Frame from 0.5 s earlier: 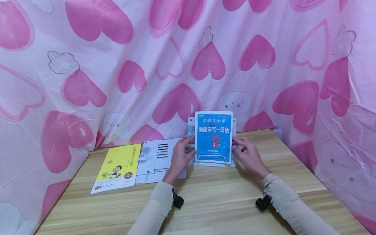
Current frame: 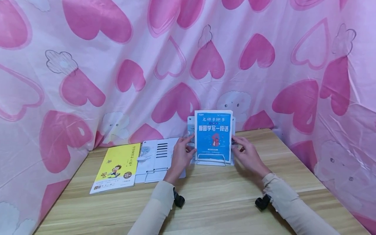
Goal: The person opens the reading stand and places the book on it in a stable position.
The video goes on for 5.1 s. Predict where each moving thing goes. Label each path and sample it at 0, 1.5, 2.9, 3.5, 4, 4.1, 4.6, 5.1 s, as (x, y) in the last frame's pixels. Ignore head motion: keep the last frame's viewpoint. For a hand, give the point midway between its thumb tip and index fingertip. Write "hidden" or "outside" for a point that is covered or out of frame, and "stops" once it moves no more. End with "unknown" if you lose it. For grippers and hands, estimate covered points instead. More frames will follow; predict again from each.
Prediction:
blue book: (213, 136) (213, 136) (226, 136) stops
pale blue metal reading stand: (211, 142) (212, 142) (223, 141) (225, 140) stops
left hand: (196, 142) (194, 140) (210, 154) (210, 152) (211, 155) (212, 155) (210, 152) (195, 151)
right hand: (233, 141) (232, 142) (246, 137) (247, 137) (248, 137) (249, 137) (251, 132) (228, 142)

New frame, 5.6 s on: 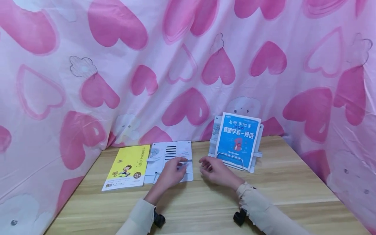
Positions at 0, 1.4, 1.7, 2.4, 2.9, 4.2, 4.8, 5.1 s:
left hand: (187, 165) (158, 179) (158, 180) (156, 184) (158, 173) (148, 165) stops
right hand: (200, 168) (181, 181) (182, 181) (182, 181) (180, 179) (192, 160) stops

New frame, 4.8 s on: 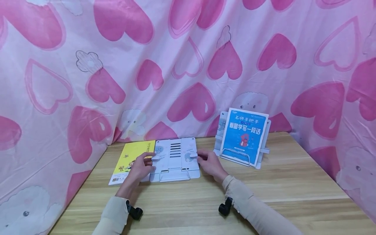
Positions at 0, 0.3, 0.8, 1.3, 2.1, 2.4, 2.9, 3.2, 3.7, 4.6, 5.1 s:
pale blue metal reading stand: (175, 159) (175, 158) (176, 156) (176, 152) (175, 150) (175, 150) (175, 153) (175, 154) (175, 158) stops
left hand: (155, 161) (154, 161) (154, 160) (154, 156) (155, 153) (154, 150) (154, 150) (154, 150) (153, 151) (159, 152) (158, 140)
right hand: (197, 156) (198, 154) (199, 152) (200, 149) (200, 149) (200, 149) (200, 156) (200, 159) (197, 166) (192, 172) (186, 175)

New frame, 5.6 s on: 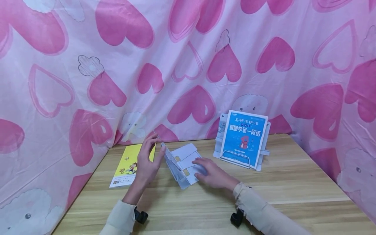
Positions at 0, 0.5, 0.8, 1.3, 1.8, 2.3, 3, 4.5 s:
pale blue metal reading stand: (172, 162) (171, 160) (169, 158) (169, 158) (174, 158) (179, 158) (188, 156) (184, 158)
left hand: (163, 145) (159, 142) (156, 139) (156, 151) (168, 153) (179, 155) (188, 162) (184, 141)
right hand: (194, 171) (191, 177) (187, 179) (189, 177) (195, 168) (194, 170) (194, 171) (180, 176)

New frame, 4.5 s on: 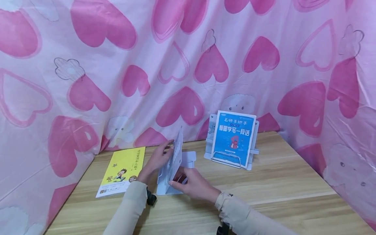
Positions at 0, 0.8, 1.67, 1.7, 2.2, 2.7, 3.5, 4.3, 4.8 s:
pale blue metal reading stand: (175, 161) (174, 159) (175, 158) (175, 158) (175, 159) (172, 158) (171, 157) (171, 156) (168, 155)
left hand: (174, 144) (163, 145) (158, 152) (157, 152) (154, 157) (151, 162) (150, 164) (148, 165) (146, 165)
right hand: (170, 181) (181, 175) (189, 168) (190, 168) (193, 166) (195, 163) (196, 163) (196, 162) (195, 160)

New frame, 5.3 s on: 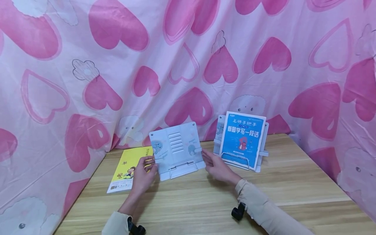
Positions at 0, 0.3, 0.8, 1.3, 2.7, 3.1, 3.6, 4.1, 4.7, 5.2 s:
left hand: (155, 162) (156, 163) (159, 162) (160, 162) (159, 161) (159, 161) (159, 160) (147, 161) (129, 168) (119, 173)
right hand: (204, 158) (203, 156) (203, 155) (204, 155) (204, 156) (204, 157) (204, 158) (195, 168) (173, 181) (158, 182)

